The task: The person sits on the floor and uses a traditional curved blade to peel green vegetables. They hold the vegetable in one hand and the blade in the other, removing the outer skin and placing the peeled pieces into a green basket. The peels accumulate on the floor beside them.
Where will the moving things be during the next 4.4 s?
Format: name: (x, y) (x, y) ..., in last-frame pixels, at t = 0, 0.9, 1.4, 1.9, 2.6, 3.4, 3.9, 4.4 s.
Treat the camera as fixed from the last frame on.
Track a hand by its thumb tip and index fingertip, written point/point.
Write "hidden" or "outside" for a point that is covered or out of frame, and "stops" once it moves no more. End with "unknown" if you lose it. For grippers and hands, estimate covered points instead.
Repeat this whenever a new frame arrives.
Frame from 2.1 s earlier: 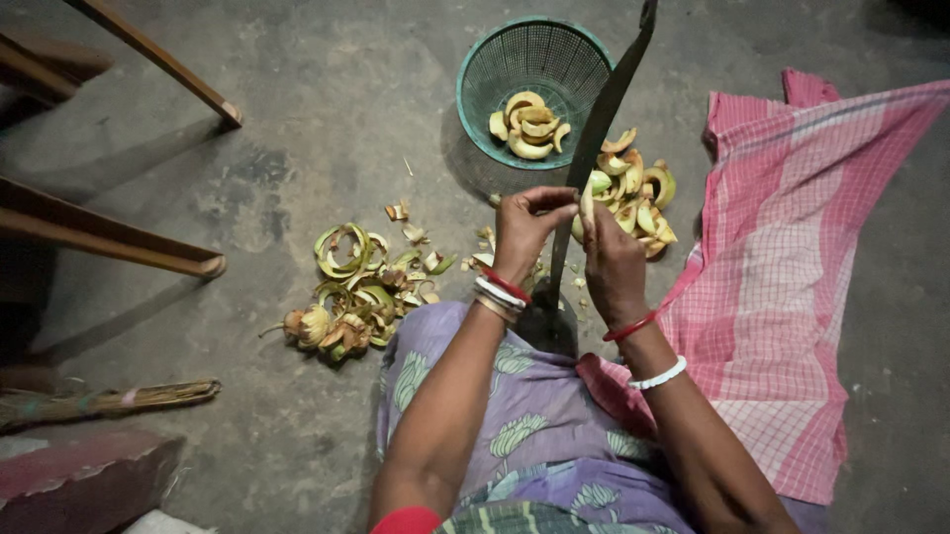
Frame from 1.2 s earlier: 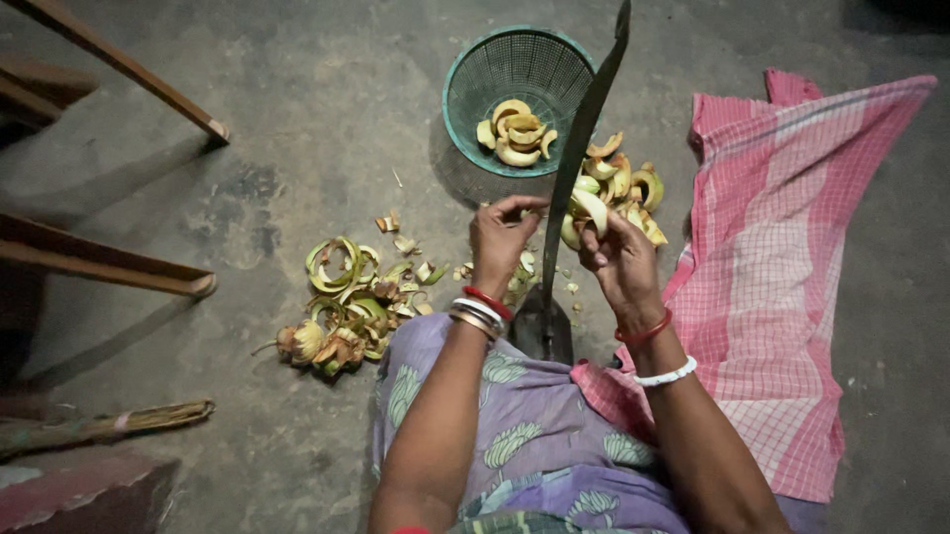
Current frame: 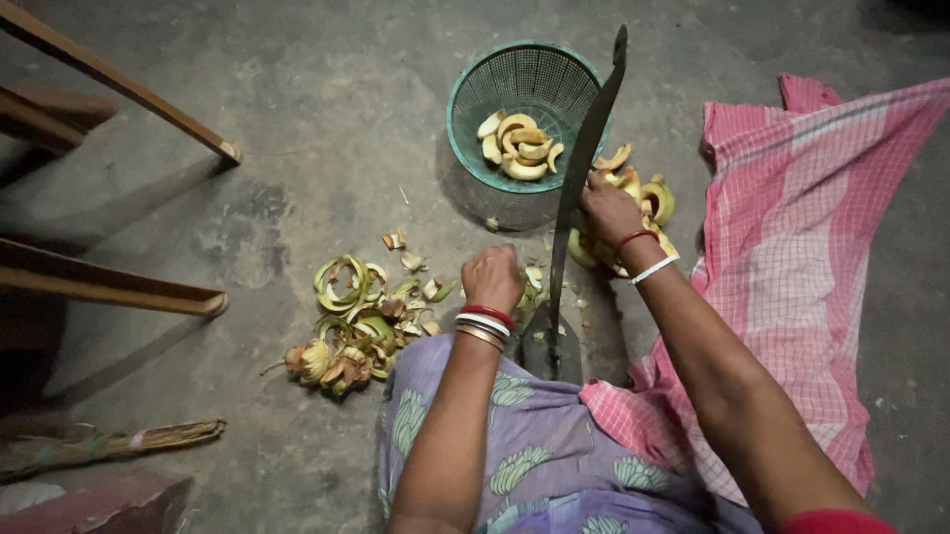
curved green-skinned vegetable wedge: (592, 188) (614, 270) (596, 259) (609, 256) (600, 264) (571, 246) stops
left hand: (517, 268)/(511, 261) (591, 290)/(593, 272) (570, 287)/(568, 269) (594, 291)/(609, 269) (599, 283)/(594, 253) (577, 247)/(576, 209) (575, 241)/(577, 212) (571, 247)/(575, 217)
right hand: (584, 213)/(588, 199) (634, 273)/(645, 228) (612, 211)/(594, 211) (612, 217)/(602, 212) (618, 199)/(602, 202) (603, 187)/(593, 200) (600, 185)/(594, 206) (595, 185)/(592, 206)

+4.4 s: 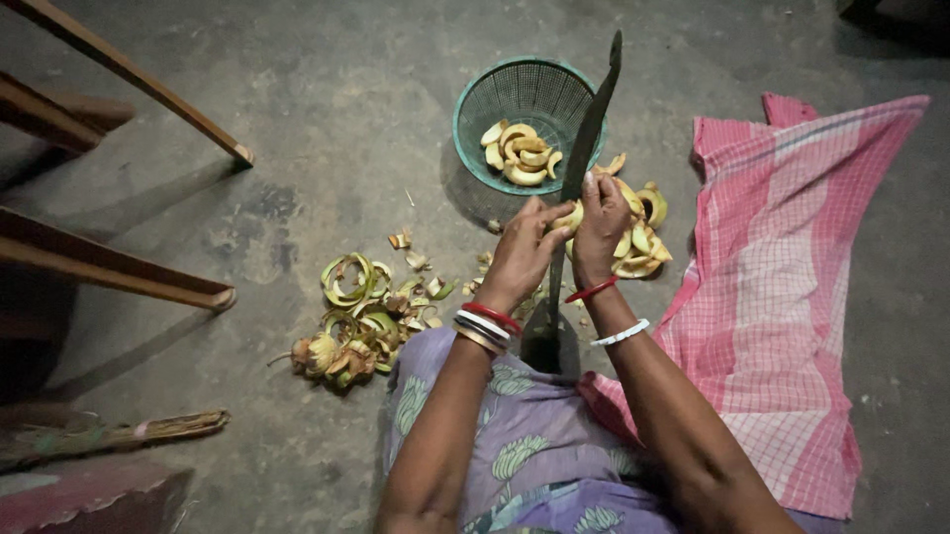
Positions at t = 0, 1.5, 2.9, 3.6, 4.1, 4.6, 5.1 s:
curved green-skinned vegetable wedge: (572, 217) (568, 239) (567, 233) (568, 224) (568, 228) (573, 221) (561, 237)
left hand: (566, 231)/(570, 204) (564, 255)/(560, 237) (553, 252)/(556, 228) (558, 240)/(556, 227) (556, 247)/(556, 233) (568, 235)/(566, 220) (560, 226)/(562, 204)
right hand: (588, 177)/(586, 197) (579, 207)/(577, 224) (588, 183)/(582, 203) (583, 181)/(576, 191) (584, 184)/(578, 191) (584, 175)/(574, 185) (585, 183)/(577, 200)

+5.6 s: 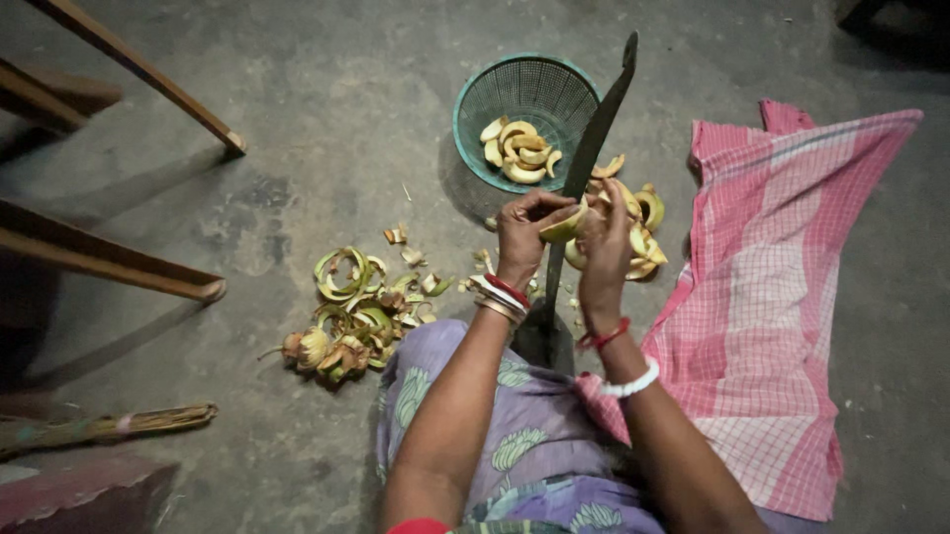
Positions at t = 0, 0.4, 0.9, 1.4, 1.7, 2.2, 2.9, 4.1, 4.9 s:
curved green-skinned vegetable wedge: (566, 224) (570, 226) (588, 222) (598, 208) (600, 200) (603, 191) (602, 189) (603, 235) (576, 252)
left hand: (574, 210)/(571, 202) (574, 211)/(571, 203) (579, 211)/(577, 202) (577, 205)/(576, 199) (577, 205)/(576, 197) (576, 205)/(575, 199) (576, 214)/(574, 207) (493, 235)/(496, 237) (564, 222)/(566, 222)
right hand: (589, 211)/(604, 194) (540, 223)/(591, 180) (563, 227)/(593, 181) (579, 226)/(599, 171) (586, 222)/(597, 160) (591, 215)/(599, 154) (592, 188)/(593, 161) (616, 217)/(609, 209) (574, 271)/(586, 240)

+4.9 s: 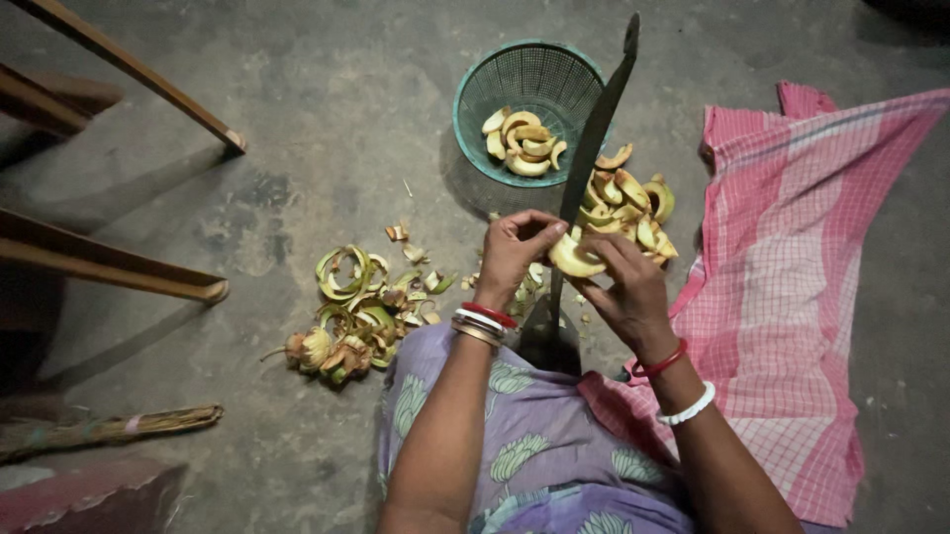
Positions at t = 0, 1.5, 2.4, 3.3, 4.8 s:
curved green-skinned vegetable wedge: (573, 258) (596, 246) (597, 233) (590, 230) (587, 218)
left hand: (560, 226)/(563, 226) (568, 224)/(571, 217) (566, 224)/(568, 210) stops
right hand: (571, 278)/(583, 247) (614, 276)/(604, 252) (624, 257)/(612, 232) (613, 253)/(608, 233) (572, 235)/(593, 240)

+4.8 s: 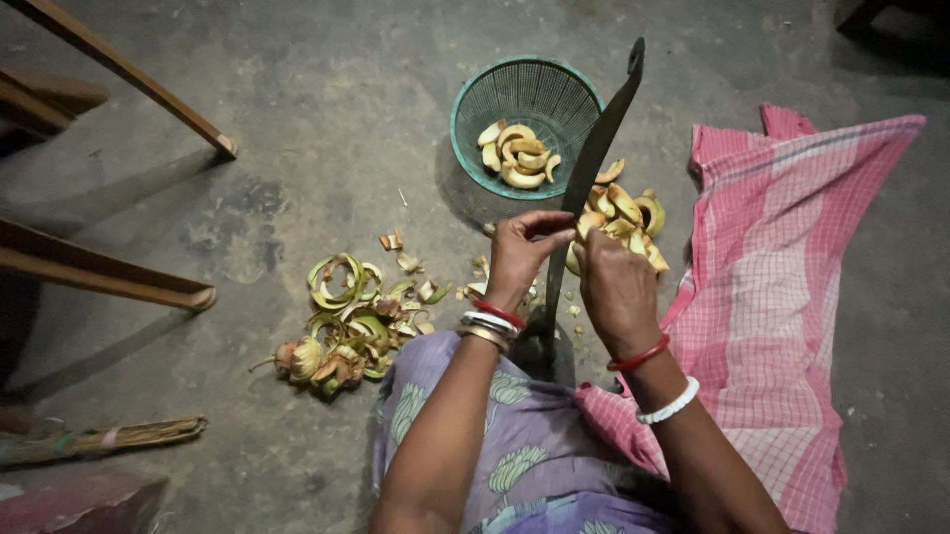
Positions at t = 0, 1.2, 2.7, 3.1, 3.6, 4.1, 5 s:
curved green-skinned vegetable wedge: (589, 228) (594, 246) (590, 233) (602, 220) (606, 248) (603, 250) (592, 246)
right hand: (575, 245)/(595, 250) (603, 264)/(599, 252) (588, 242)/(591, 229) (601, 220)/(594, 222) (640, 253)/(616, 260) (630, 256)/(607, 253) (608, 261)/(590, 262)

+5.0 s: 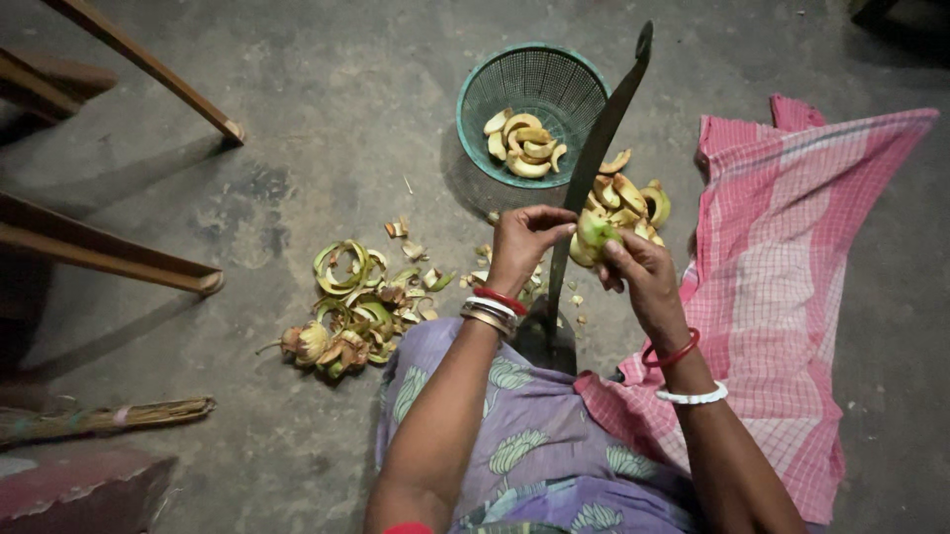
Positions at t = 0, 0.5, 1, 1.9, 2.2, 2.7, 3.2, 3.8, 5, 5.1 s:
right hand: (611, 245)/(594, 246) (597, 246)/(586, 233) (630, 239)/(610, 228) (616, 248)/(597, 247) (617, 243)/(602, 244) (610, 241)/(596, 241) (619, 238)/(605, 243) (602, 236)/(589, 235) stops

